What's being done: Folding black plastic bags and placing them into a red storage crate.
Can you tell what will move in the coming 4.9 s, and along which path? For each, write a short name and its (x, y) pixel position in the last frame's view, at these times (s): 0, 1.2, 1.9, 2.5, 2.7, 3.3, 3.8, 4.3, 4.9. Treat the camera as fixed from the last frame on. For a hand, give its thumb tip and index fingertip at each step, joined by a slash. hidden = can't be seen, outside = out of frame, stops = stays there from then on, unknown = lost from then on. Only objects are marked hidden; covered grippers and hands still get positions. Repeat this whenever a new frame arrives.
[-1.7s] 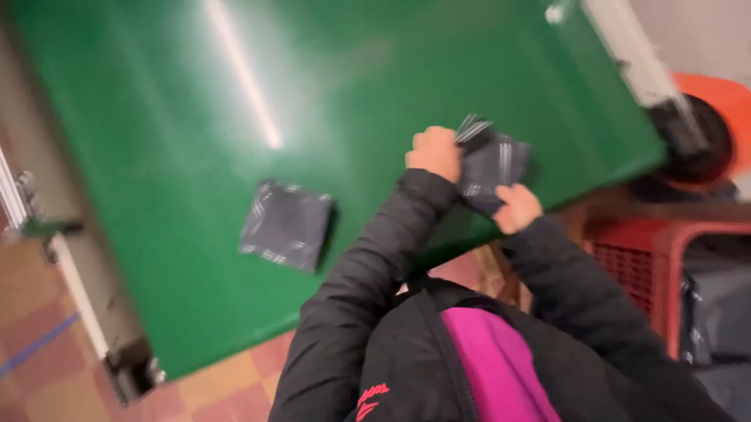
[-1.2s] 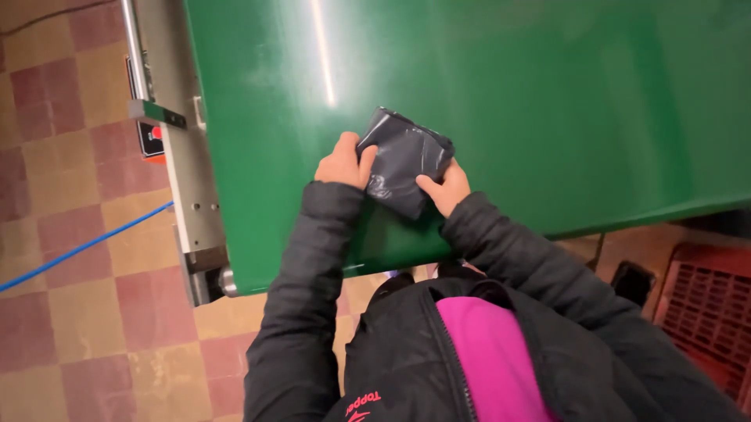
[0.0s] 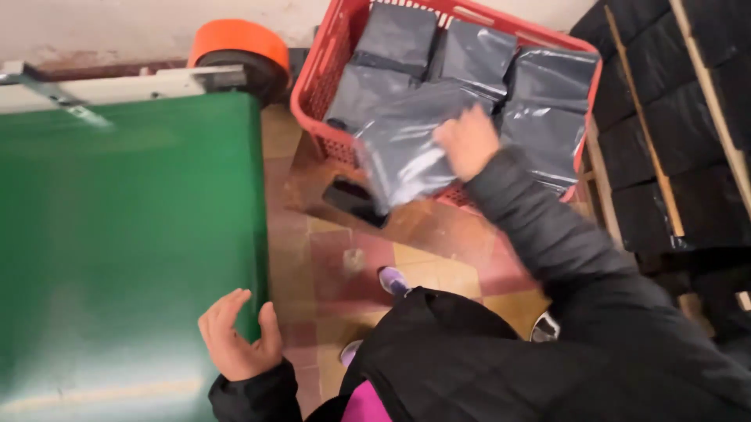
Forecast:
black plastic bag: (413, 147) (484, 138) hidden hidden hidden hidden hidden hidden hidden
black plastic bag: hidden (84, 225) (206, 258) (199, 276) (192, 282) (191, 301) (209, 307) (233, 290) (241, 273)
left hand: (267, 300)/(244, 295) (296, 303)/(263, 292) (268, 313)/(251, 295) (144, 334)/(144, 336) (145, 334)/(131, 346) (194, 320)/(193, 306) (204, 370)/(200, 363) (266, 322)/(265, 318) (192, 317)/(193, 328)
right hand: (444, 145)/(441, 137) (454, 138)/(424, 119) (326, 144)/(317, 150) (252, 227)/(248, 208) (215, 226)/(206, 206) (159, 252)/(144, 249) (261, 255)/(249, 261) (287, 314)/(269, 316) (285, 245)/(281, 245)

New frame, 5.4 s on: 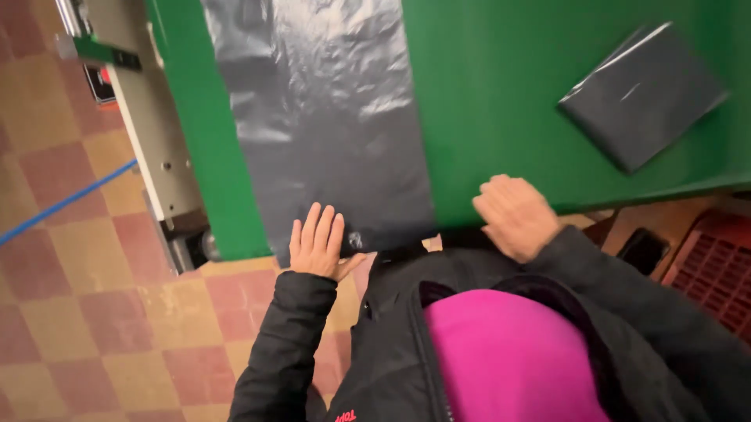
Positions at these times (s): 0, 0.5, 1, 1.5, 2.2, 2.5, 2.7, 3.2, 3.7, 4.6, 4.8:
black plastic bag: (642, 97) (642, 97) (642, 97) (642, 97) (642, 97) (642, 97) (642, 97) (642, 97) (624, 34) outside outside
black plastic bag: (326, 117) (359, 120) (375, 84) (376, 91) (359, 96) (386, 90) (411, 111) (411, 104) (577, 57) (698, 98) outside
left hand: (363, 245)/(338, 216) (310, 253)/(313, 239) outside outside (288, 119)/(262, 86) (328, 154)/(323, 151) (370, 105)/(372, 112) (401, 72)/(385, 62) (604, 10)/(584, 2) outside (714, 141)/(746, 119)
right hand: (494, 219)/(489, 198) (445, 236)/(430, 226) outside outside (410, 98)/(401, 93) (379, 144)/(359, 117) (400, 150)/(391, 138) (434, 119)/(431, 114) (653, 50)/(717, 28) outside outside

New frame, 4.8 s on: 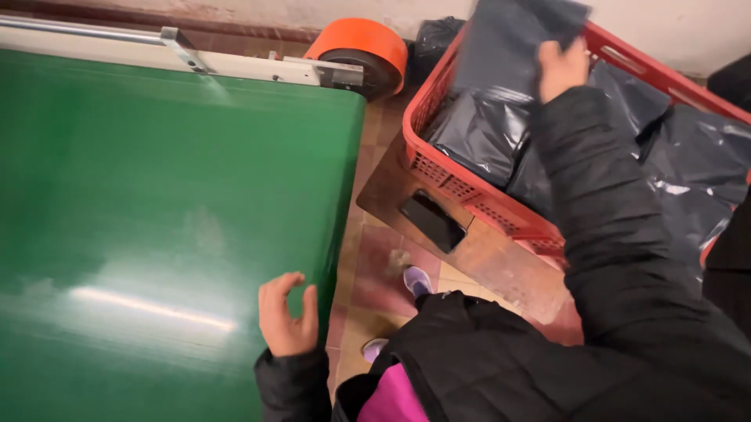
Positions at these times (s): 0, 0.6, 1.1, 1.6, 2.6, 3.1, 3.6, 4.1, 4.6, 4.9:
black plastic bag: hidden outside outside outside outside (195, 393) (197, 417) (215, 416) (270, 342) (262, 360)
left hand: (309, 288)/(294, 277) (276, 353)/(289, 357) outside outside outside (150, 421)/outside outside outside (227, 366)/(247, 371) (223, 391)/(212, 402)
right hand: (541, 49)/(546, 37) (512, 22)/outside (311, 397)/(261, 384) (324, 410)/(269, 400) (163, 356)/(159, 354) (174, 330)/(162, 322) (223, 388)/(208, 398) (255, 420)/outside (287, 348)/(280, 348) (319, 342)/(316, 345)

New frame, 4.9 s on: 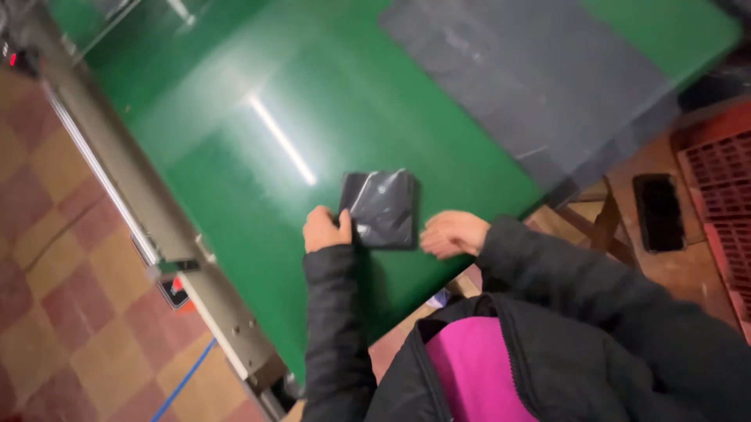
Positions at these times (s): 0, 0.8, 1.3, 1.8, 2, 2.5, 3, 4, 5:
black plastic bag: (379, 210) (342, 215) (342, 215) (342, 215) (342, 215) (342, 215) (342, 215) (365, 219) (418, 205)
black plastic bag: (534, 82) (518, 82) (461, 61) (469, 63) (468, 71) (492, 63) (522, 104) (360, 215) (437, 198)
left hand: (347, 208)/(330, 212) (543, 161)/(545, 146) (387, 42)/(379, 46) (444, 46)/(428, 39) (390, 75)/(420, 64) (469, 120)/(456, 92) (502, 102)/(505, 121) (326, 215)/(309, 222) (443, 181)/(442, 161)
right hand: (442, 230)/(434, 231) (633, 140)/(642, 110) outside outside outside (556, 68)/(548, 56) (521, 155)/(508, 147) (383, 214)/(376, 188) (470, 186)/(466, 158)

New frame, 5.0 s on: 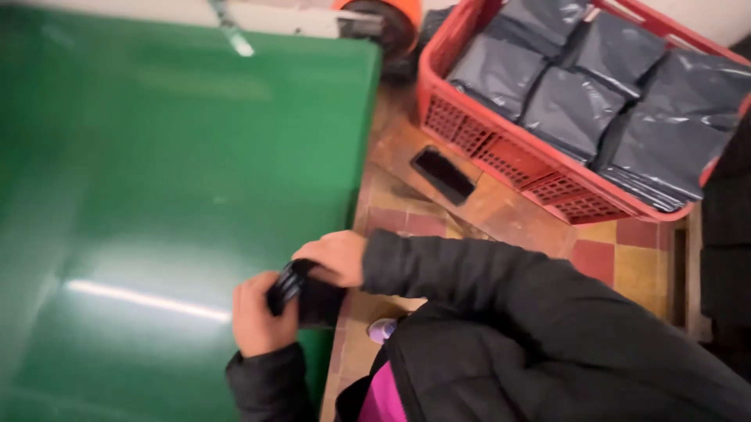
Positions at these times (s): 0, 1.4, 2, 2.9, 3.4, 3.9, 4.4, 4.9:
black plastic bag: hidden outside outside outside (197, 369) (176, 386) outside outside
left hand: (289, 290)/(274, 277) (385, 181)/(380, 182) (344, 400)/(309, 416) outside (173, 407)/(170, 411) (160, 414)/outside outside/(204, 413) outside
right hand: (317, 273)/(295, 255) (429, 158)/(420, 140) (352, 346)/(303, 341) (346, 313)/(332, 317) (166, 309)/(162, 301) (176, 306)/(162, 300) (231, 362)/(218, 374) (283, 385)/(250, 398)

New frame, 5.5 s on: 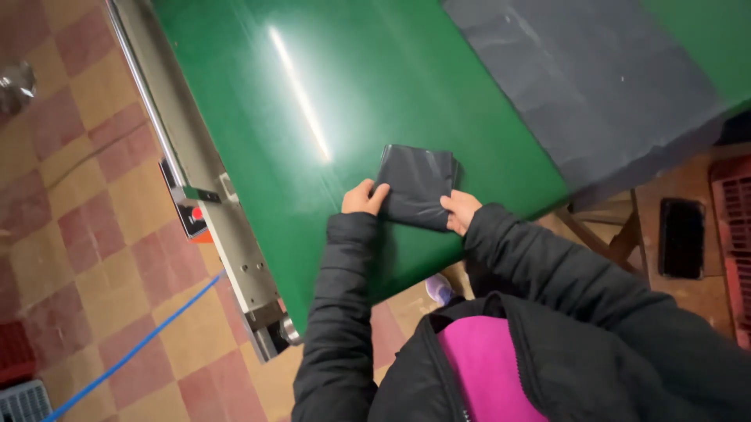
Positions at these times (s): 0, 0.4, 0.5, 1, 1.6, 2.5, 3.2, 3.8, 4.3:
black plastic bag: (417, 186) (387, 197) (387, 197) (387, 197) (387, 197) (387, 197) (387, 197) (387, 197) (407, 190)
black plastic bag: (581, 82) (581, 82) (573, 76) (563, 106) (487, 100) (511, 108) (540, 132) (581, 127) (410, 180)
left hand: (384, 189)/(371, 193) (500, 195)/(498, 169) (561, 194)/(574, 172) (624, 171)/(625, 160) (431, 53)/(417, 52) (465, 105)/(452, 91) (521, 95)/(521, 127) (559, 145)/(547, 138) (377, 175)/(361, 177)
right hand: (440, 200)/(432, 197) (558, 220)/(551, 207) (592, 203)/(592, 183) (721, 158)/(710, 141) outside (609, 87)/(604, 79) (578, 154)/(564, 146) (602, 149)/(604, 126) (424, 191)/(431, 165)

